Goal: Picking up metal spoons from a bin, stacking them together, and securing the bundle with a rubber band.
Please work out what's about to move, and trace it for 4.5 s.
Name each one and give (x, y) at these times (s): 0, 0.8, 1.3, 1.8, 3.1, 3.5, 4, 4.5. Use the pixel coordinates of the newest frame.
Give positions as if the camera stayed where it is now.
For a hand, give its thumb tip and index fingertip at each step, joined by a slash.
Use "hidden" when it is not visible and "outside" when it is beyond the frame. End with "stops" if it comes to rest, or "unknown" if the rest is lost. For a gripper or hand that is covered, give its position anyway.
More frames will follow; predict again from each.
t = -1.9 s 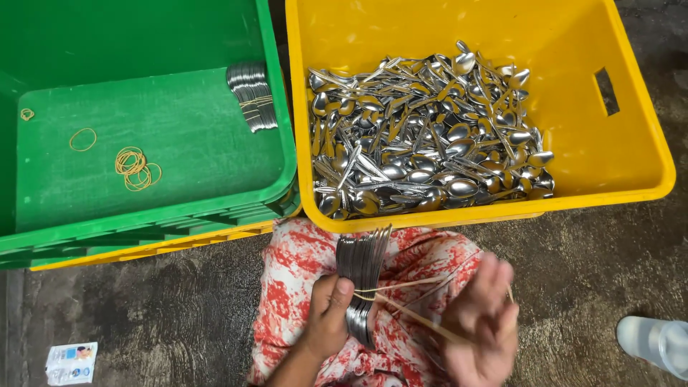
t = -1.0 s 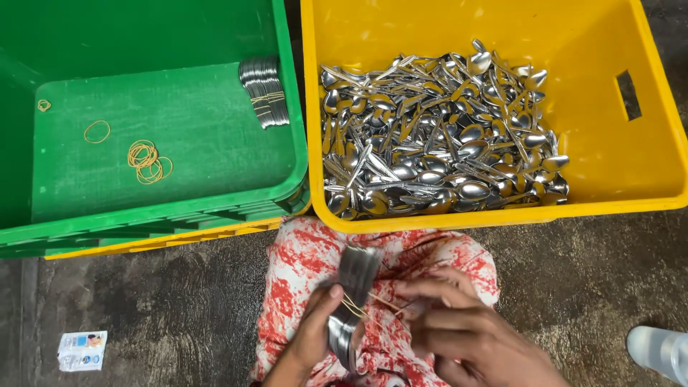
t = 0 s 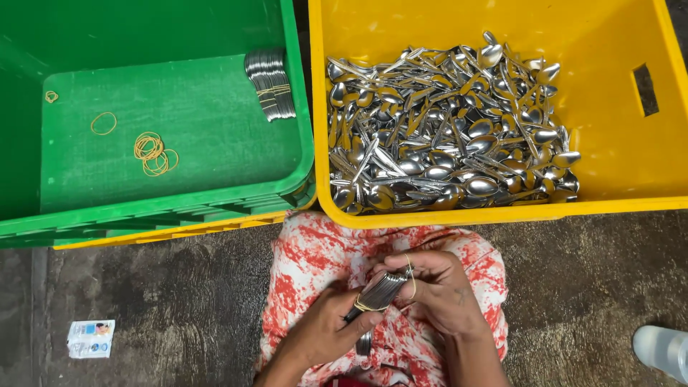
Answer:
banded stack of metal spoons: (371, 301) (382, 310) (373, 338) (282, 239) (238, 85) (246, 82) (252, 85) (252, 85)
yellow rubber band: (392, 292) (385, 309) (373, 338) (299, 249) (239, 89) (247, 86) (254, 89) (254, 89)
left hand: (378, 316)/(372, 317) (381, 328)/(368, 323) (362, 346)/(344, 335) (281, 266)/(236, 195) (228, 53)/(209, 72) (238, 57)/(231, 86) (207, 123)/(197, 126) (211, 141)/(200, 148)
right hand: (402, 293)/(392, 261) (408, 319)/(386, 299) (396, 352)/(397, 340) (347, 270)/(330, 233) (534, 226)/(531, 214) (524, 234)/(519, 226) (445, 122)/(440, 112) (426, 95)/(417, 81)

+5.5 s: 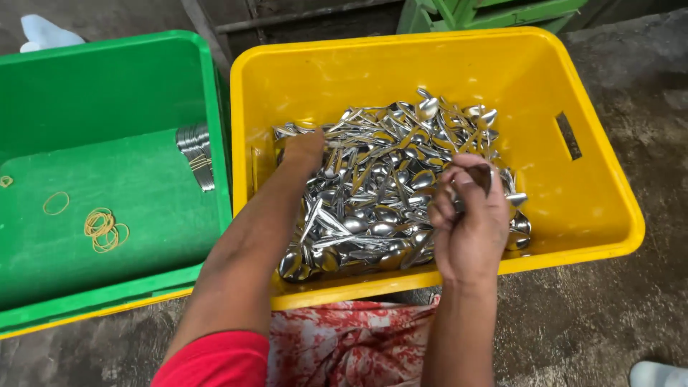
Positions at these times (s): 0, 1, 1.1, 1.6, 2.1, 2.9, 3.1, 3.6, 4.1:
loose stack of metal spoons: (464, 193) (443, 197) (450, 203) (445, 213) (428, 207) (445, 226) (444, 229) (394, 210) (418, 218)
small handful of metal spoons: hidden hidden hidden hidden hidden hidden hidden (378, 169) (371, 184)
left hand: (315, 150)/(316, 144) (340, 204)/(355, 185) (307, 152)/(315, 140) (306, 150)/(299, 137) (407, 142)/(415, 137) (300, 154)/(293, 146) (300, 156)/(297, 153) (392, 150)/(389, 144) (394, 167)/(390, 170)
right hand: (463, 177)/(460, 158) (483, 161)/(485, 149) (501, 158)/(501, 147) (460, 167)/(456, 155) (432, 172)/(437, 152) (460, 180)/(459, 162) (460, 181)/(458, 164) (391, 170)/(397, 164) (408, 167)/(413, 158)

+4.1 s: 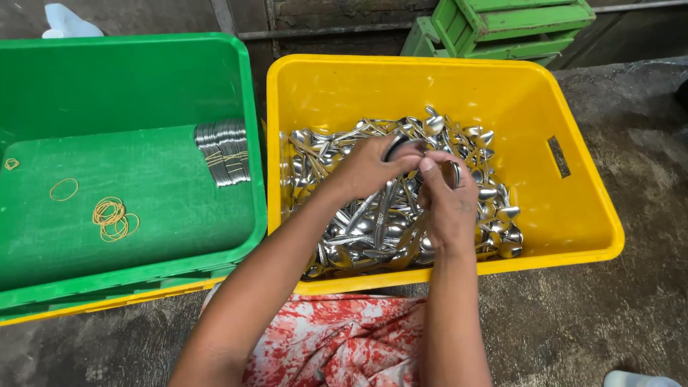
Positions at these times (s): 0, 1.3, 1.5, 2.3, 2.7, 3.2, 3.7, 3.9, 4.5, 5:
loose stack of metal spoons: (432, 210) (442, 199) (433, 193) (436, 197) (426, 190) (417, 188) (443, 196) (426, 205) (460, 209) (457, 212)
small handful of metal spoons: (389, 177) (359, 161) (377, 184) (363, 184) (376, 195) (380, 186) (379, 203) (388, 211) hidden hidden
left hand: (413, 162)/(406, 166) (371, 134)/(369, 136) (396, 157)/(386, 165) (387, 168)/(380, 165) (398, 165)/(397, 172) (396, 199)/(389, 188) (380, 139)/(373, 174) (424, 150)/(393, 176) (343, 159)/(331, 152) (334, 161)/(329, 161)
right hand: (426, 162)/(429, 155) (491, 156)/(484, 152) (442, 155)/(448, 148) (437, 158)/(445, 152) (460, 153)/(459, 160) (377, 187)/(398, 171) (477, 156)/(495, 145) (434, 166)/(437, 159) (486, 163)/(491, 150) (483, 163)/(482, 154)

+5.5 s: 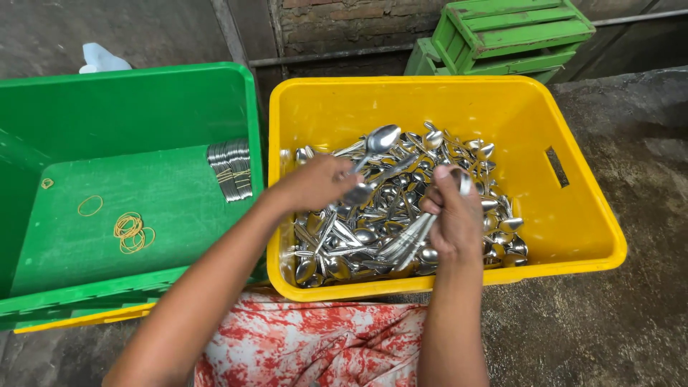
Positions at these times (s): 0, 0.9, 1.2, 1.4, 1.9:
loose stack of metal spoons: (430, 218) (434, 199) (440, 198) (452, 198) (417, 206)
single metal spoon: (365, 158) (291, 139) (356, 166) (369, 174) (392, 196)
left hand: (352, 176)/(348, 191) (313, 160)/(317, 175) (347, 184)/(354, 201) (362, 198)/(361, 215) (380, 222)/(369, 234)
right hand: (444, 170)/(445, 174) (423, 182)/(426, 178) (490, 171)/(494, 175) (498, 175)/(517, 168) (411, 174)/(419, 167)

